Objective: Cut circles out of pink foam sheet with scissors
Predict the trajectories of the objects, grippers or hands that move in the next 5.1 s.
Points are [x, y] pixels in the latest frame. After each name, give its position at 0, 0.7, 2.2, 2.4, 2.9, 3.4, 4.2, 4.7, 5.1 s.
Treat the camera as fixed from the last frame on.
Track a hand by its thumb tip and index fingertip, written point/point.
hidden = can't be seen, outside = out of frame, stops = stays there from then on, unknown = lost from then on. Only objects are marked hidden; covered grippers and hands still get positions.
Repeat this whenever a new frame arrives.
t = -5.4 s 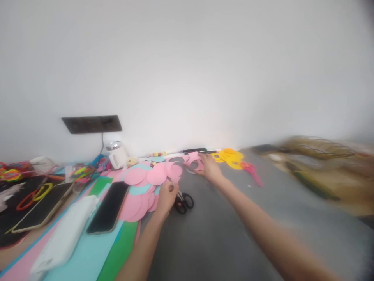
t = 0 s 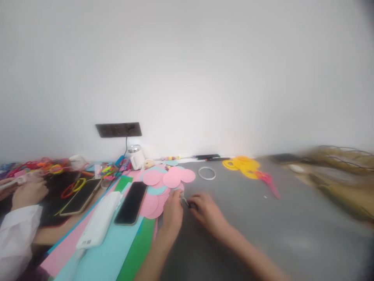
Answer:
black-handled scissors: [189, 204] [216, 196] [219, 194] stops
pile of pink and blue foam circles: [162, 188] [165, 185] [173, 188] [173, 189] [173, 201] [173, 206] [174, 209] [177, 211] [177, 211]
black pen with red ends: hidden hidden hidden hidden [179, 157] [189, 163] [189, 159] stops
left hand: [176, 200]/[183, 192] [176, 202]/[174, 183] [159, 174]/[155, 171] [161, 176]/[158, 174] [158, 175]/[154, 173] [162, 180]/[159, 176] [158, 180]/[157, 176] stops
right hand: [194, 208]/[188, 204] [222, 204]/[211, 196] [190, 176]/[186, 176] [188, 179]/[184, 178] [190, 168]/[190, 167] [205, 185]/[200, 183] [183, 214]/[183, 188] [185, 176]/[178, 173] [179, 171]/[177, 167]

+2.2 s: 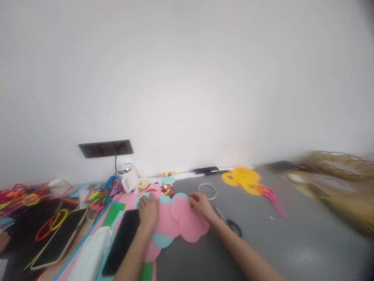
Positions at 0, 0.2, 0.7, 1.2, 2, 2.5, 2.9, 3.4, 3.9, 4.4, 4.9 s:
pile of pink and blue foam circles: [173, 219] [173, 222] [174, 235] [175, 242] [176, 249] [180, 252] [180, 252] [182, 267] [183, 238] [183, 231] [180, 230]
black pen with red ends: hidden hidden [180, 198] [193, 202] [193, 197] stops
left hand: [156, 199]/[151, 194] [158, 201]/[155, 198] [155, 199]/[150, 197] [159, 206]/[156, 199] [156, 206]/[154, 200] [156, 206]/[153, 202] [157, 207]/[154, 203] [157, 206]/[155, 200] [163, 214]/[160, 203] [167, 220]/[161, 209] [134, 228]/[126, 218]
right hand: [190, 199]/[186, 198] [189, 204]/[184, 202] [190, 191]/[189, 189] [208, 209]/[203, 207] [186, 248]/[184, 213] [185, 198]/[177, 194] [178, 191]/[175, 186] outside/[182, 258] [196, 279]/[184, 250] outside/[177, 259] [147, 267]/[143, 249]

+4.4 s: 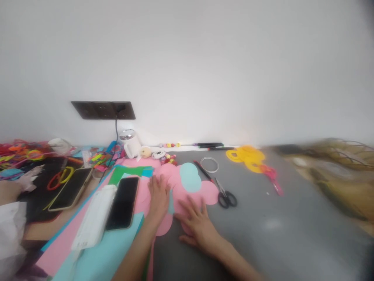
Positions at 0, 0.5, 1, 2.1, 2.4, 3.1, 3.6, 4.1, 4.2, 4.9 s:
pile of pink and blue foam circles: [181, 195] [179, 195] [180, 195] [184, 198] [184, 198] [184, 198] [184, 198] [184, 198] [184, 198] [187, 200]
left hand: [166, 185]/[161, 176] [135, 189]/[127, 181] [136, 191]/[128, 179] [128, 188]/[127, 179] [133, 188]/[126, 176] [135, 188]/[119, 176] [135, 185]/[116, 174] [135, 187]/[121, 174] [135, 189]/[133, 178] [164, 189]/[160, 178]
right hand: [183, 238]/[175, 215] [148, 220]/[144, 206] [143, 219]/[140, 207] [133, 213]/[133, 197] [137, 210]/[137, 198] [140, 206]/[142, 197] [138, 206]/[140, 194] [144, 213]/[146, 201] [149, 212]/[152, 201] [203, 220]/[203, 196]

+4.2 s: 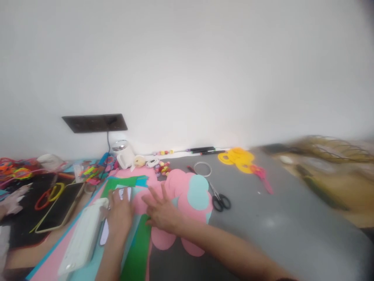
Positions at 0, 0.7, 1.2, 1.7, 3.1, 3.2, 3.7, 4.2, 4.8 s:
black-handled scissors: [219, 199] [218, 193] [237, 188] stops
pile of pink and blue foam circles: [180, 206] [182, 208] [188, 212] [189, 218] [188, 233] [187, 235] [189, 239] [187, 246] [188, 243]
small red foam piece: hidden hidden hidden hidden hidden hidden [181, 179] [181, 186] [194, 176]
left hand: [129, 201]/[127, 189] [159, 198]/[154, 187] [164, 201]/[159, 190] [170, 203]/[164, 189] [175, 186]/[174, 178] [177, 188]/[176, 178] [178, 191]/[178, 180] [173, 186]/[175, 181] [176, 188]/[177, 180]
right hand: [143, 224]/[147, 212] [199, 227]/[198, 202] [215, 201]/[218, 189] [201, 199]/[203, 187] [190, 188]/[189, 180] [189, 189]/[188, 179] [196, 182]/[195, 178] [182, 193]/[178, 185] [196, 182]/[192, 177]

